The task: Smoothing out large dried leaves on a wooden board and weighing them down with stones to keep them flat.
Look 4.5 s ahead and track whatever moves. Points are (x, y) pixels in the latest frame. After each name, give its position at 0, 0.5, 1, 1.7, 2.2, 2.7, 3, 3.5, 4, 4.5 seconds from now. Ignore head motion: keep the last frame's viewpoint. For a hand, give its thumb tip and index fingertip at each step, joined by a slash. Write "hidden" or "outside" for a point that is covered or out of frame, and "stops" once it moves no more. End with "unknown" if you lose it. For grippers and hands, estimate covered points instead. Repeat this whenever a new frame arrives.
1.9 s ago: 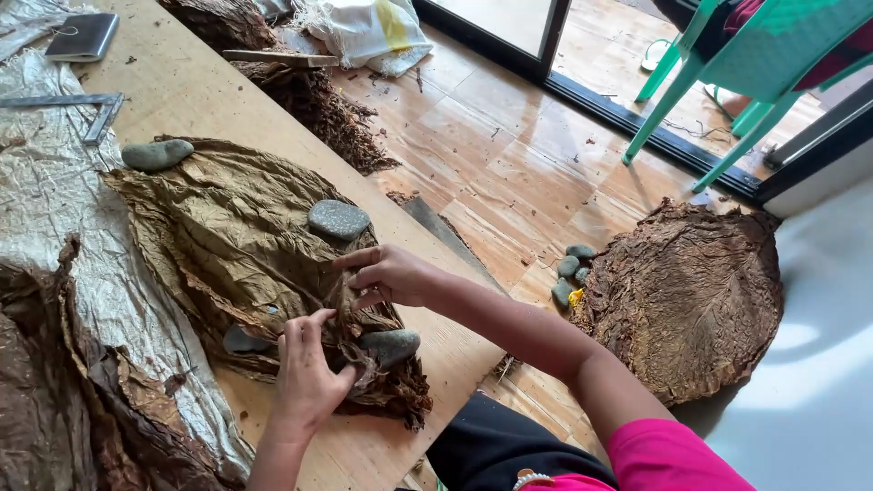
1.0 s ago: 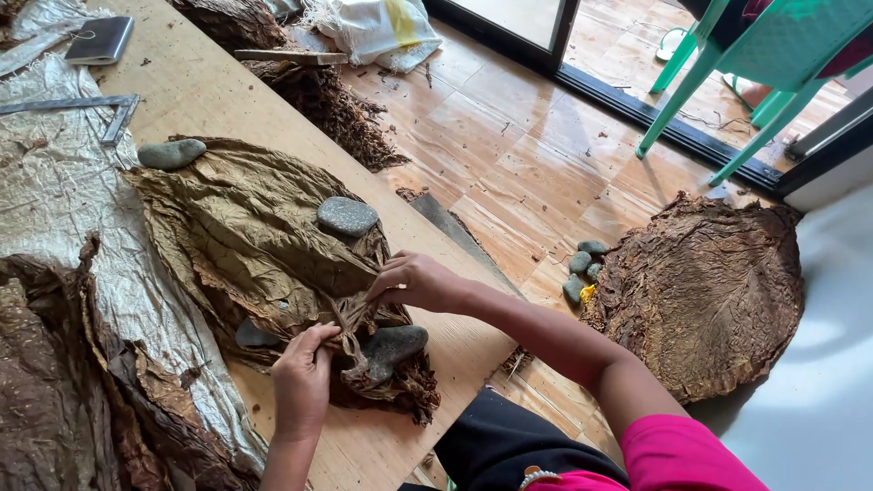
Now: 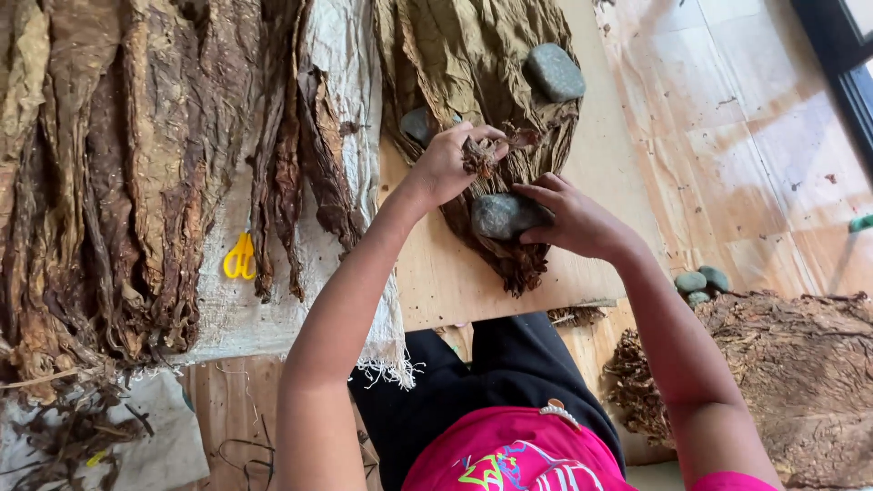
large elongated gray stone: (510, 215) (610, 166) (538, 169) (512, 203) (530, 178) stops
broad olive-brown dried leaf: (471, 68) (477, 88) (479, 91) (482, 83) (484, 79) (496, 76) (502, 82) stops
left hand: (508, 142)/(510, 143) (506, 222)/(529, 204) (493, 214)/(499, 211) (478, 199)/(455, 210) (434, 67)/(428, 31) (531, 105)/(492, 64) (522, 109)/(492, 59) (526, 61)/(502, 25) (540, 74)/(518, 30) (523, 73)/(506, 40)
right hand: (522, 244)/(517, 189) (626, 195)/(596, 162) (548, 177)/(532, 150) (530, 204)/(525, 186) (503, 54)/(512, 51) (536, 34)/(542, 20) (549, 31)/(557, 26) (519, 2)/(526, 3) outside (535, 79)/(558, 62)

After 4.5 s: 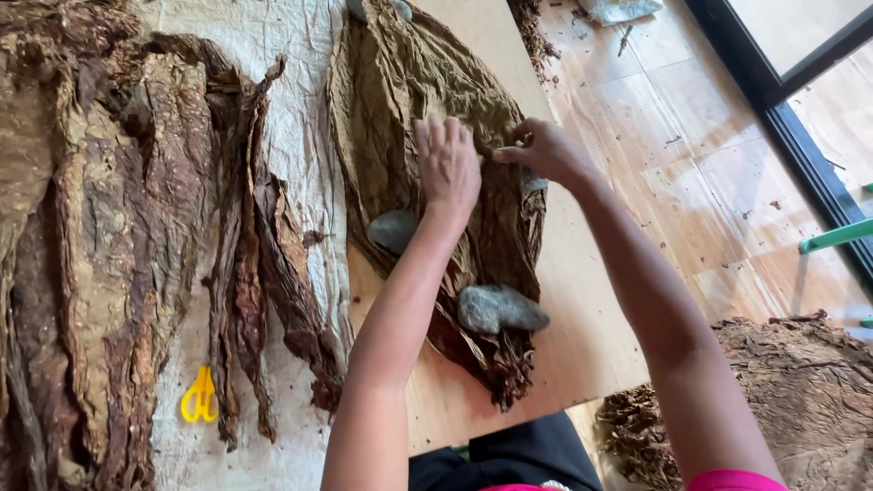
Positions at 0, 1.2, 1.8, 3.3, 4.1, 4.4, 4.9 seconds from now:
flat speckled gray stone: (535, 181) hidden (522, 159) (513, 131) (527, 124) (516, 155) (521, 161)
left hand: (478, 159)/(459, 129) (482, 166)/(474, 129) (477, 163)/(470, 130) (514, 171)/(484, 126) (512, 187)/(479, 131) (508, 195)/(477, 136) (511, 198)/(486, 137)
right hand: (491, 164)/(511, 143) (497, 104)/(508, 105) (518, 196)/(506, 138) (510, 148)/(504, 122) (517, 162)/(530, 103) (516, 205)/(511, 122) (495, 123)/(508, 131)

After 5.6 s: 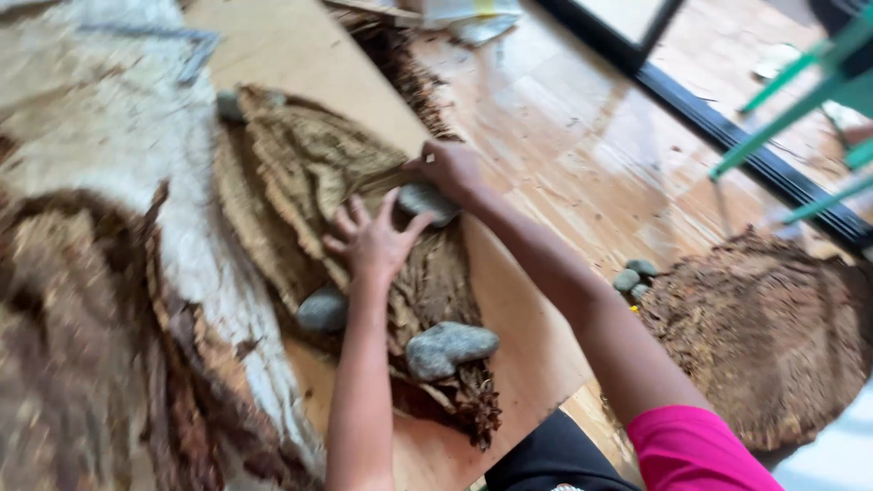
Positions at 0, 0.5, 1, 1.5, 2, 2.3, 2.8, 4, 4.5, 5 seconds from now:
oval blue-gray stone: (322, 311) (322, 311) (322, 311) (317, 321) (390, 199) (380, 230) (348, 294) stops
broad olive-brown dried leaf: (372, 243) (373, 242) (357, 248) (357, 248) (347, 260) (349, 263) (350, 246) (356, 218) (352, 227) (360, 226)
left hand: (429, 216)/(395, 193) (412, 217)/(381, 189) (237, 264)/(238, 249) (251, 266)/(256, 248) (363, 272)/(316, 251) (321, 299)/(318, 275) (314, 329)/(296, 295) (271, 137)/(256, 139) (263, 150)/(269, 120) (213, 157)/(251, 171)
right hand: (404, 164)/(426, 157) (408, 156)/(417, 152) (339, 301)/(327, 297) (335, 352)/(290, 305) (408, 185)/(386, 168) (383, 247)/(371, 205) (347, 282)/(330, 269) (312, 221)/(313, 168) (305, 168)/(303, 118) (305, 114)/(337, 117)

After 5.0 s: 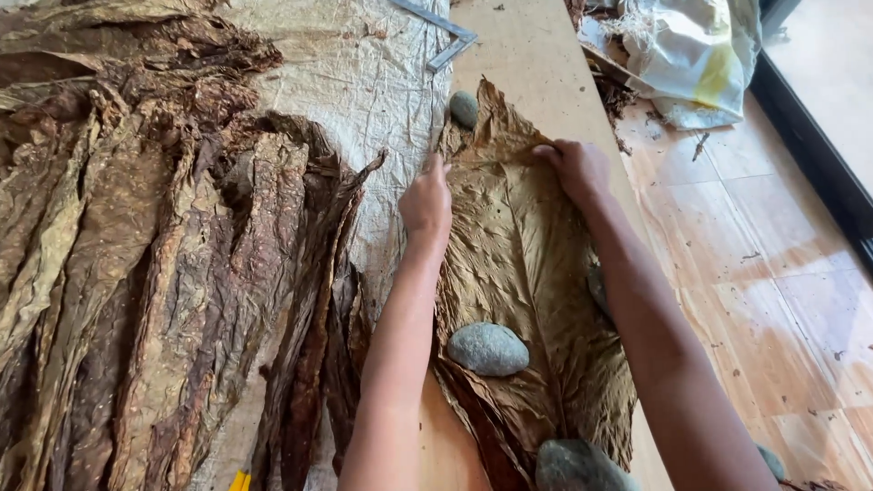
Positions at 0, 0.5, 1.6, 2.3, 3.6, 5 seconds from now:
slim curved gray-green stone: (467, 109) (467, 109) (509, 79) (488, 120) (494, 118) (499, 125)
left hand: (439, 154)/(455, 176) (543, 184)/(520, 150) (535, 203)/(516, 171) (537, 204)/(518, 173) (540, 205)/(518, 170) (497, 217)/(464, 180)
right hand: (527, 146)/(550, 160) (530, 160)/(552, 170) (502, 97)/(518, 93) (510, 117)/(503, 125) (506, 136)/(526, 93) (507, 230)/(519, 187)

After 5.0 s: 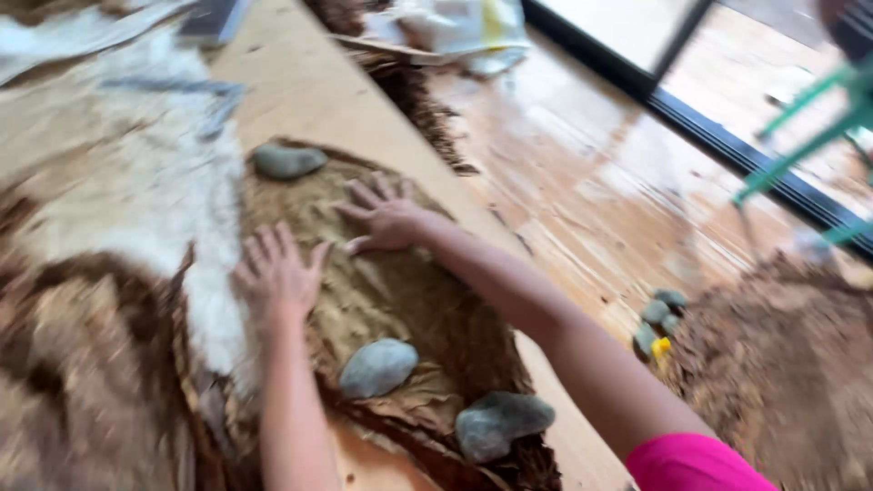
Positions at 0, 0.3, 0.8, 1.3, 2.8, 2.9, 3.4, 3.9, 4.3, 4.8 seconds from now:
broad olive-brown dried leaf: (375, 293) (370, 292) (366, 275) (373, 275) (381, 289) stops
left hand: (325, 245)/(280, 228) (301, 257)/(281, 245) (299, 274)/(279, 271) (268, 276)/(265, 257) (327, 258)/(276, 237) (320, 254)/(278, 243) (320, 265)/(272, 253) (336, 307)/(298, 298) (340, 314)/(303, 308) (340, 318)/(307, 308)
right hand: (342, 251)/(336, 206) (335, 260)/(315, 238) (330, 328)/(318, 279) (329, 327)/(314, 282) (336, 341)/(316, 305) (337, 337)/(323, 295) (363, 283)/(370, 231) (364, 406)/(347, 336) stops

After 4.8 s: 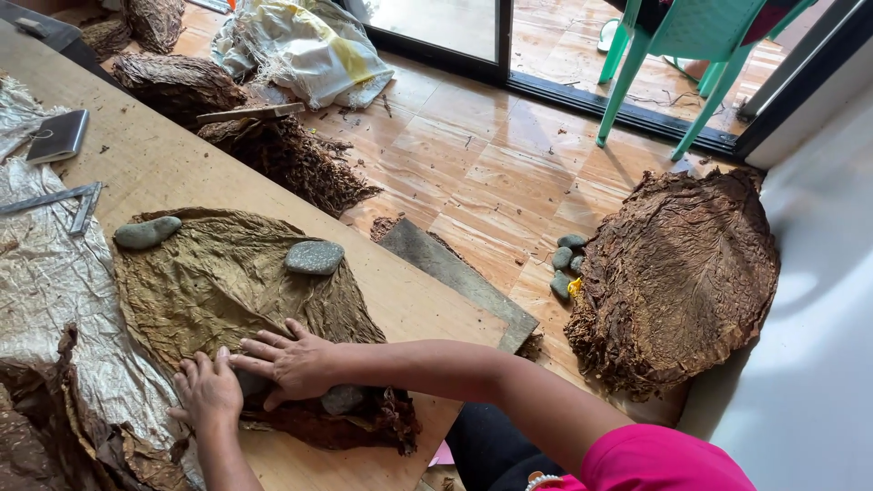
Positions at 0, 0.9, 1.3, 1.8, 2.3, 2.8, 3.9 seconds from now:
left hand: (217, 346)/(194, 351) (181, 301)/(136, 301) (179, 309)/(136, 316) (232, 323)/(192, 315) (238, 325)/(233, 316) (256, 328)/(238, 320) (279, 398)/(243, 375)
right hand: (259, 410)/(227, 358) (262, 405)/(230, 357) (265, 406)/(232, 359) (264, 413)/(230, 361) (263, 367)/(233, 356) (270, 297)/(265, 265) (271, 385)/(236, 356)

